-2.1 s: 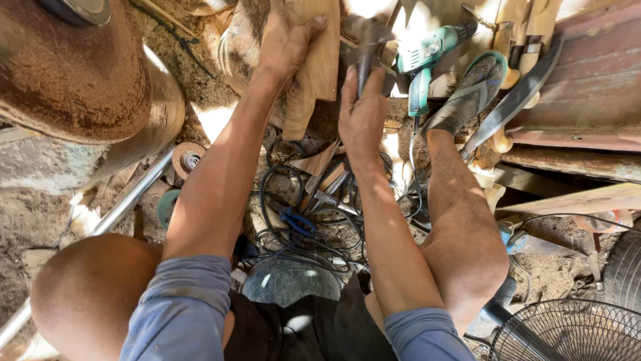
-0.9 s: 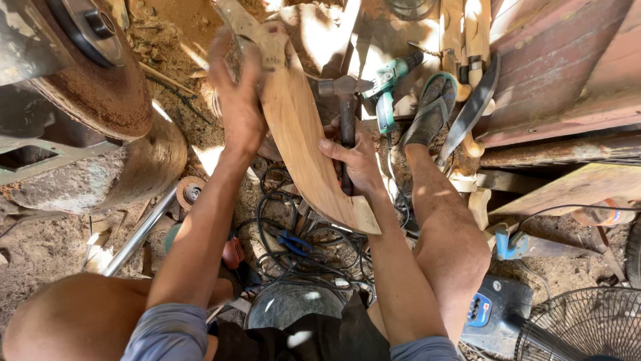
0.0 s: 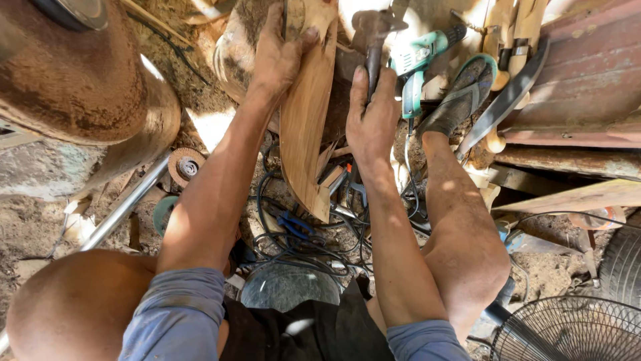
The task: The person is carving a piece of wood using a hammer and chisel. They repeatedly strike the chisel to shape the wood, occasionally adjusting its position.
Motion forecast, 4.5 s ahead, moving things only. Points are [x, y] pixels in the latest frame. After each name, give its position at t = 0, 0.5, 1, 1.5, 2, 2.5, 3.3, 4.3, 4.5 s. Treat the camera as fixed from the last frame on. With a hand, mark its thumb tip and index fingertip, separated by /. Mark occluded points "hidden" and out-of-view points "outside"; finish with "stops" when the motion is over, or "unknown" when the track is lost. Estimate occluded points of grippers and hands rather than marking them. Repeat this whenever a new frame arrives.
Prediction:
curved wooden sheath piece: [306, 110] [308, 116] [309, 107] [296, 112] [293, 134] [295, 140] [296, 138] [352, 13] [317, 3]
metal claw hammer: [373, 62] [366, 67] [367, 61] [349, 83] [368, 68] [374, 64] [356, 69] [406, 86] [398, 81]
left hand: [315, 35]/[289, 6] [319, 37]/[290, 6] [317, 30]/[296, 6] [324, 29]/outside [313, 55]/[281, 31] [318, 55]/[284, 28] [318, 56]/[285, 27] [371, 77]/[355, 50] [331, 41]/[301, 15]
right hand: [360, 74]/[368, 79] [357, 77]/[359, 80] [355, 73]/[359, 73] [339, 87]/[339, 96] [357, 78]/[353, 88] [359, 73]/[360, 74] [348, 79]/[353, 81] [388, 92]/[411, 67] [398, 85]/[381, 99]

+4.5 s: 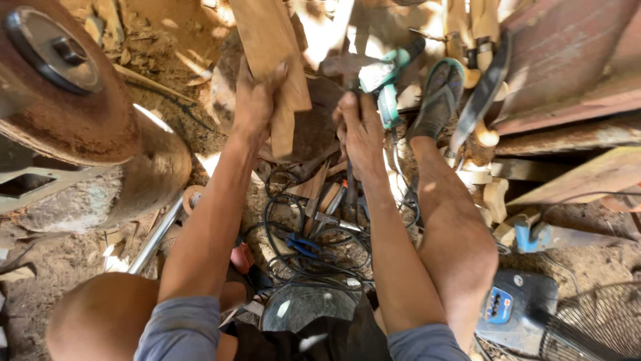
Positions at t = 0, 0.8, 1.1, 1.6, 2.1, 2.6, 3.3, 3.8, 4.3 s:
curved wooden sheath piece: [268, 38] [280, 33] [278, 33] [273, 27] [277, 31] [270, 22] [312, 29] [302, 162] [268, 171]
metal claw hammer: [350, 92] [327, 84] [339, 81] [323, 86] [340, 78] [324, 83] [353, 102] [346, 134] [355, 122]
left hand: [284, 67]/[260, 51] [287, 42]/[259, 27] [285, 41]/[250, 25] [283, 43]/[247, 33] [285, 44]/[252, 28] [283, 41]/[247, 30] [278, 91]/[279, 60] [233, 94]/[233, 79] [270, 101]/[252, 87]
right hand: [348, 96]/[340, 110] [319, 98]/[323, 98] [329, 87]/[331, 89] [316, 97]/[320, 99] [324, 92]/[326, 101] [314, 92]/[318, 91] [387, 87]/[343, 107] [321, 166]/[327, 160] [346, 122]/[340, 127]

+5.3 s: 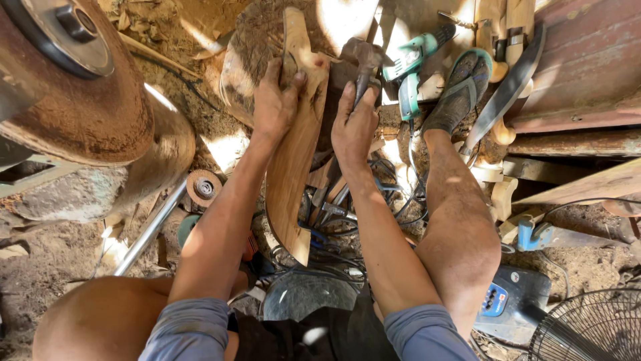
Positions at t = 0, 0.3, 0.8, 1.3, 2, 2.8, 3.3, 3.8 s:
curved wooden sheath piece: [295, 150] [285, 139] [285, 194] [273, 198] [262, 202] hidden hidden hidden
metal claw hammer: [364, 78] [350, 105] hidden hidden hidden hidden hidden hidden
left hand: [300, 77]/[283, 65] [283, 71]/[274, 66] [333, 144]/[334, 122] [314, 169]/[307, 154] [294, 291]/[306, 271] unknown
right hand: [348, 91]/[349, 97] [340, 102]/[354, 103] [281, 225]/[288, 217] unknown

